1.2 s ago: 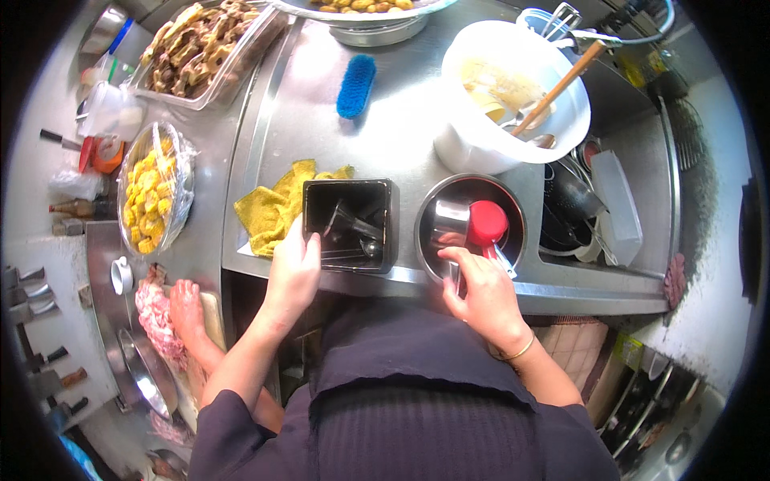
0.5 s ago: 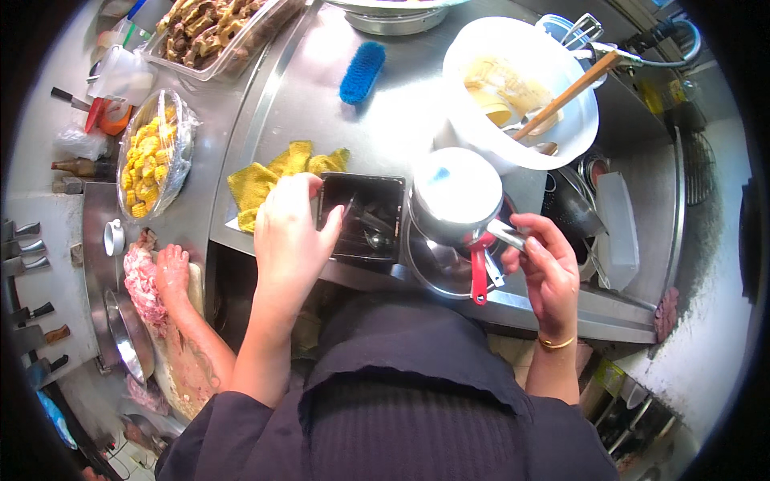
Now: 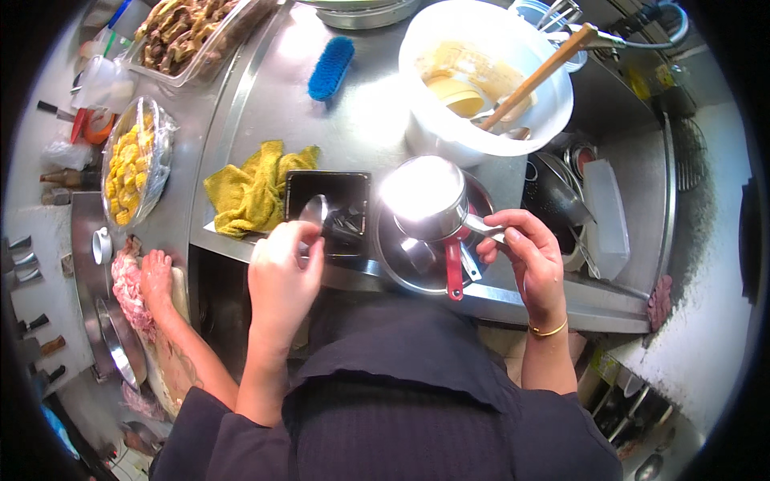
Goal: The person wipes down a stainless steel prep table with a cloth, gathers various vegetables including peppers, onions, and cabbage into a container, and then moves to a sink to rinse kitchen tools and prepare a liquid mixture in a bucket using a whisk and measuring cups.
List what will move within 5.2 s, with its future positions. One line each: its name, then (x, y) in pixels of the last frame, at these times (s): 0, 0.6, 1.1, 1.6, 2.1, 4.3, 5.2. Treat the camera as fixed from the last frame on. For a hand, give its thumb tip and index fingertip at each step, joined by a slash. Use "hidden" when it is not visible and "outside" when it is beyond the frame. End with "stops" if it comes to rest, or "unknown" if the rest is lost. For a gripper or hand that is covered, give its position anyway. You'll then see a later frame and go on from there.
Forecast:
small steel measuring cup: (417, 254) (418, 250) (418, 248) (329, 199) (423, 265) stops
small steel funnel: (318, 216) (311, 237) (313, 229) (321, 222) (273, 255) (324, 206) (324, 206)
faucet spray head: (594, 40) (594, 40) (594, 40) (594, 40) (594, 40) (626, 76) (618, 111)
left hand: (314, 242)/(312, 234) (313, 267)/(308, 248) (311, 246)/(309, 231) (317, 249)/(322, 235) (265, 285)/(260, 282) outside (512, 2)/(506, 9)
right hand: (512, 231)/(491, 220) (383, 232)/(361, 203) (426, 251)/(416, 215) (339, 216)/(347, 166) (324, 166)/(336, 139) (622, 75)/(627, 70) (612, 112)/(623, 101)

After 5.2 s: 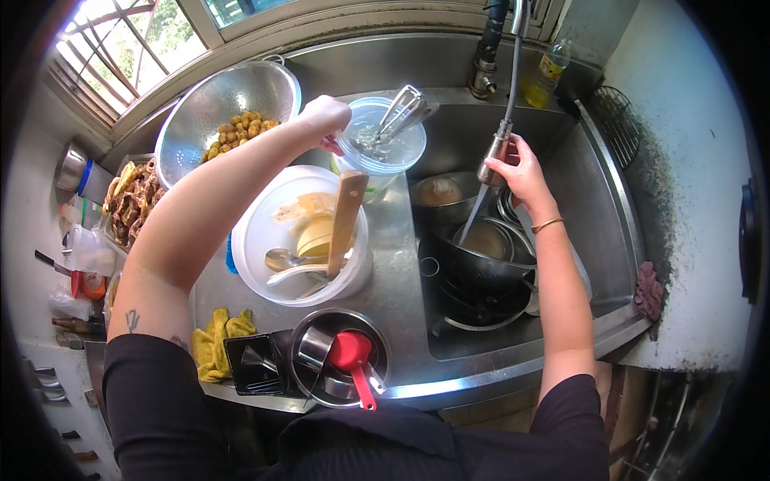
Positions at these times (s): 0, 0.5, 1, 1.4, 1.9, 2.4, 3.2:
faucet spray head: (494, 154) (487, 151) (500, 144) (500, 154) (427, 106) (419, 122) (408, 89)
clear plastic tub with beaters: (378, 144) (381, 141) (385, 139) (336, 114) (158, 191) (196, 267) (188, 276)
white bucket with utensils: (302, 238) (302, 238) (302, 238) (302, 238) (302, 238) (302, 238) (385, 137)
left hand: (341, 121)/(343, 127) (356, 114)/(355, 118) (366, 110)/(365, 118) (306, 86)/(310, 94) (110, 193)/(115, 188) (165, 285)/(168, 286) (343, 116)/(337, 122)
right hand: (486, 161)/(498, 138) (474, 157)/(488, 135) (488, 150)/(503, 124) (504, 158)/(511, 130) (452, 96)/(464, 87) (439, 102)/(452, 94) (424, 78)/(433, 71)

